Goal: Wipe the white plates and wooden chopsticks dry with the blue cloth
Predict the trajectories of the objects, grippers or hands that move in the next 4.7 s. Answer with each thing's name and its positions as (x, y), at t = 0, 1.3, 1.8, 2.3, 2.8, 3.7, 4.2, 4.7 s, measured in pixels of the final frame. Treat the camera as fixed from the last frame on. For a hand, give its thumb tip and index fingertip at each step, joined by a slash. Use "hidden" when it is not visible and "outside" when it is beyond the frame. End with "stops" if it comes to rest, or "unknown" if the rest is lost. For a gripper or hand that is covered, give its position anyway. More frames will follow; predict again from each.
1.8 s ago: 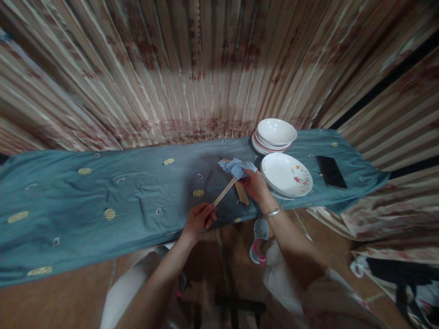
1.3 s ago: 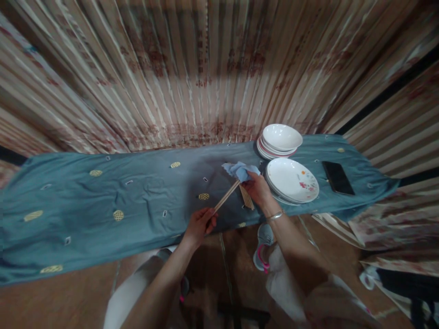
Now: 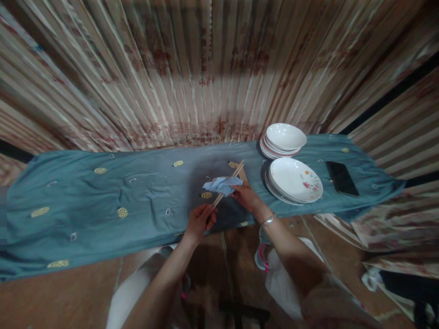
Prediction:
light blue cloth: (223, 186) (216, 195) (215, 220) (215, 222) (215, 227) (214, 222) (213, 231) (214, 222)
pair of wooden chopsticks: (226, 189) (227, 180) (213, 199) (214, 203) (211, 203) (214, 204) (206, 202) (214, 206)
left hand: (216, 203)/(217, 212) (215, 200)/(216, 208) (212, 196)/(212, 197) (217, 199)/(217, 199) (214, 197)/(213, 199) (218, 201)/(218, 202) (212, 197)/(207, 200) (219, 202)/(213, 205)
right hand: (228, 185)/(228, 183) (219, 194)/(220, 194) (215, 215)/(214, 219) (215, 215)/(215, 221) (213, 220)/(215, 226) (213, 213)/(216, 217) (212, 226)/(218, 232) (213, 214)/(215, 219)

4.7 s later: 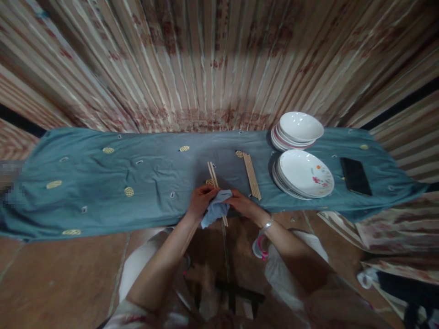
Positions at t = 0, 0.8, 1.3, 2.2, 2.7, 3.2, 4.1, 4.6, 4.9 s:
light blue cloth: (217, 208) (215, 217) (217, 208) (218, 216) (221, 209) (219, 217) (241, 225) (256, 191) (252, 189)
pair of wooden chopsticks: (217, 192) (209, 188) (218, 191) (213, 187) (221, 191) (215, 187) (240, 176) (242, 166) (243, 167)
left hand: (223, 188)/(217, 192) (212, 181)/(211, 182) (223, 186)/(220, 189) (218, 181)/(214, 183) (225, 190)/(224, 191) (220, 181)/(217, 183) (247, 184)/(242, 186) (246, 180)/(246, 176) (247, 179)/(247, 174)
right hand: (216, 200)/(218, 206) (214, 209)/(219, 215) (217, 199)/(219, 203) (219, 208)/(224, 215) (220, 199)/(221, 204) (218, 209)/(224, 216) (241, 218)/(242, 224) (259, 192)/(252, 184) (256, 190)/(249, 186)

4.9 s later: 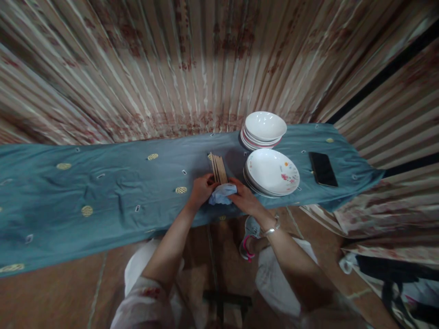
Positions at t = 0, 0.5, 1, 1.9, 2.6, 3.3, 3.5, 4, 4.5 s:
light blue cloth: (223, 194) (223, 194) (224, 191) (227, 189) (206, 188) (197, 187) (197, 189) (200, 188) (204, 187)
left hand: (220, 184)/(219, 179) (218, 184)/(219, 177) (220, 184)/(223, 176) (216, 183)/(222, 178) (201, 189)/(201, 180) (196, 194)/(192, 180) (196, 197)/(196, 180) (202, 198)/(203, 186) (202, 195)/(204, 186)
right hand: (227, 195)/(220, 191) (225, 192)/(219, 191) (226, 191)/(221, 188) (231, 191)/(225, 181) (210, 191)/(201, 187) (203, 194)/(192, 181) (205, 196)/(194, 179) (209, 197)/(200, 179) (311, 169)/(333, 155)

